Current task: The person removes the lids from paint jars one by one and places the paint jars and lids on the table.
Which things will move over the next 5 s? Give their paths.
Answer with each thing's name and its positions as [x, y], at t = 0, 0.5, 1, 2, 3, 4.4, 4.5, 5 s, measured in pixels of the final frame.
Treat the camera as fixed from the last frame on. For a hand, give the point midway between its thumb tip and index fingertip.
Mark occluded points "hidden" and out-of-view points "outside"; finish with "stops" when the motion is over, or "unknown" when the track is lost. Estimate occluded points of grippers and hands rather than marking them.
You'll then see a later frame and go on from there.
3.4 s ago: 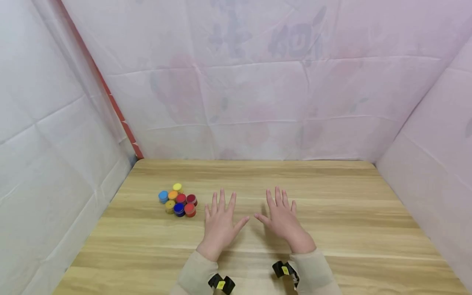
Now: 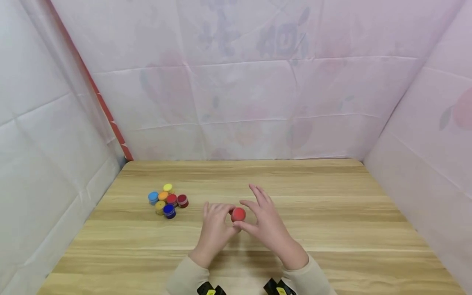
red jar lid: [239, 214] [244, 210] stops

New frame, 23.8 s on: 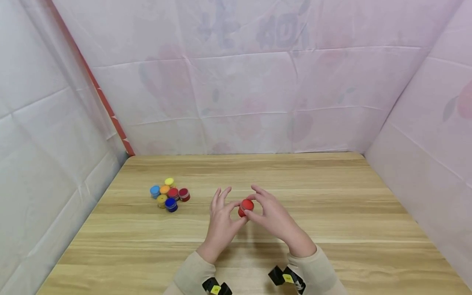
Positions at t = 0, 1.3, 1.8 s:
red paint jar: [243, 211] [231, 209] [227, 205]
red jar lid: [247, 205] [299, 194] [300, 200]
left hand: [254, 213] [240, 213] [235, 209]
right hand: [252, 210] [307, 196] [308, 201]

